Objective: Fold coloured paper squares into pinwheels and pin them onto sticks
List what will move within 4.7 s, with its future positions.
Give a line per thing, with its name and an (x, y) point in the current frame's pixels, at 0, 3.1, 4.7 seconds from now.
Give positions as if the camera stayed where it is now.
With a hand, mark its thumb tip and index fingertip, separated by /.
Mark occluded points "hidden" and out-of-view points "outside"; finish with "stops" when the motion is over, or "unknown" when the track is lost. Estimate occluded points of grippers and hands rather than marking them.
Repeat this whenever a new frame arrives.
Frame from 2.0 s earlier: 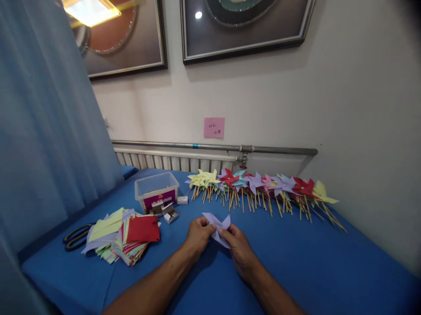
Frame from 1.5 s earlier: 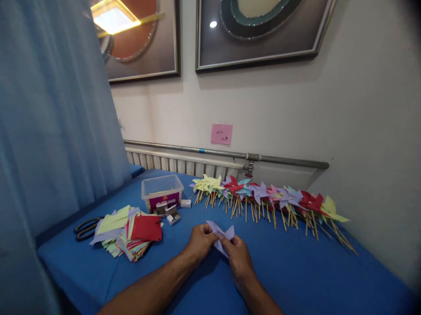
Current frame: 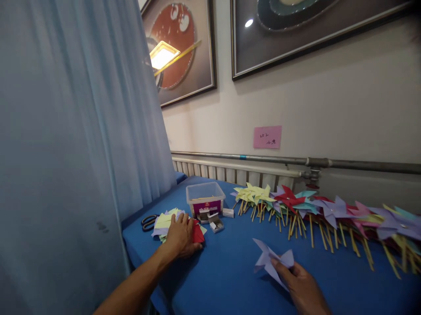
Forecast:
left hand: (203, 245)/(195, 221) (208, 226)/(212, 227) (237, 241)/(238, 243)

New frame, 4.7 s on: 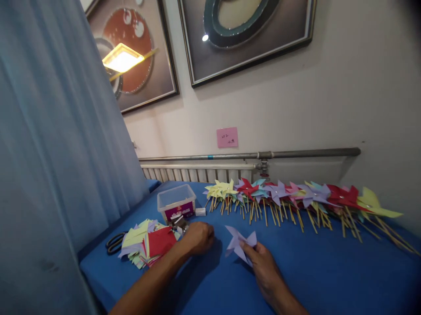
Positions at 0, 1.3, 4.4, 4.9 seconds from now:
left hand: (208, 236)/(209, 237) (214, 237)/(215, 242) (238, 242)/(239, 244) (237, 241)/(238, 245)

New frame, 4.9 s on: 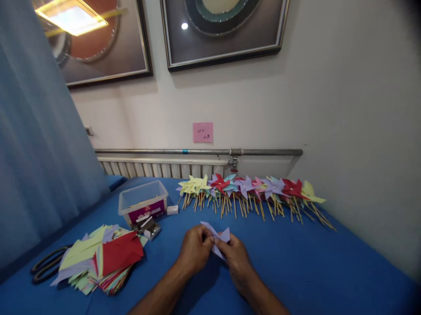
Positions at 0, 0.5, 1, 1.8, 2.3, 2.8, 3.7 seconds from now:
left hand: (209, 238)/(210, 242) (209, 237)/(210, 242) (208, 237)/(210, 242) (207, 228)/(205, 231) (215, 240)/(214, 238) (214, 237)/(215, 238) (215, 237)/(218, 235)

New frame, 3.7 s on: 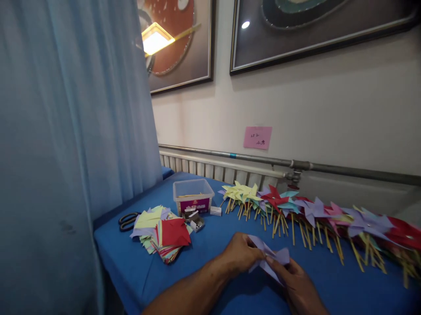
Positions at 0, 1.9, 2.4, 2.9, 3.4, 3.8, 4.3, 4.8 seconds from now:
lavender paper pinwheel: (267, 258) (263, 259) (265, 259) (270, 257) (273, 258) (276, 256) (283, 254) (276, 255)
thin wooden stick: hidden hidden (233, 216) (236, 219) (232, 229) (255, 256) (257, 247) (257, 256)
right hand: (263, 255)/(262, 249) (264, 255)/(262, 254) (266, 255)/(263, 253) (270, 254)/(267, 252) (272, 253)/(271, 251) (275, 252)/(276, 251) (283, 253)/(285, 250) (276, 252)/(276, 249)

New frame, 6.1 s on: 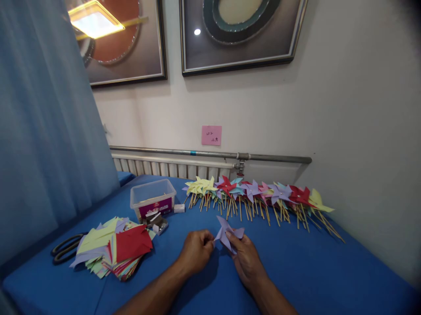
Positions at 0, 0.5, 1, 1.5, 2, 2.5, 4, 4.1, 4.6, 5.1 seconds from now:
lavender paper pinwheel: (227, 233) (228, 233) (227, 233) (227, 233) (228, 232) (230, 232) (241, 228) (241, 227) (242, 228) (245, 228)
thin wooden stick: (214, 241) (216, 242) (217, 241) (217, 241) (217, 241) (217, 242) (221, 238) stops
right hand: (225, 231)/(226, 229) (224, 231)/(227, 229) (225, 230)/(228, 227) (225, 230)/(228, 230) (226, 230)/(229, 230) (227, 230)/(229, 230) (236, 226)/(242, 226) (236, 227)/(242, 226) (236, 227)/(244, 227) (240, 226)/(244, 226)

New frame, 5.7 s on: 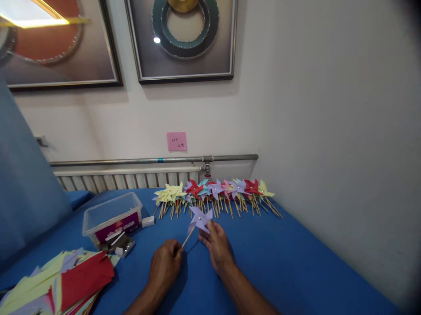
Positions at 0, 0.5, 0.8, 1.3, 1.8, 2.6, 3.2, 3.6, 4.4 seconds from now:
lavender paper pinwheel: (200, 219) (197, 214) (198, 213) (203, 207) (213, 187) stops
small metal pin: (200, 217) (198, 212) (200, 212) (205, 206) hidden hidden hidden hidden hidden
thin wooden stick: (188, 236) (191, 233) (192, 231) (197, 228) (217, 201) hidden hidden hidden hidden
red paper square: (86, 278) (86, 278) (86, 278) (86, 278) (86, 278) (86, 278) (86, 278) (94, 272) (144, 246)
left hand: (178, 249)/(182, 253) (186, 246)/(186, 253) (185, 246)/(187, 253) (185, 246)/(186, 250) (185, 248)/(188, 252) (186, 257)/(191, 257) (38, 305)/(48, 304) (92, 287)/(93, 270) (134, 258)/(139, 248)
right hand: (206, 221)/(207, 222) (186, 240)/(189, 245) (188, 240)/(189, 244) (196, 234)/(194, 238) (214, 206)/(211, 208) (182, 248)/(181, 245) (174, 265)/(173, 264) (175, 265)/(173, 264) (172, 254)/(167, 262)

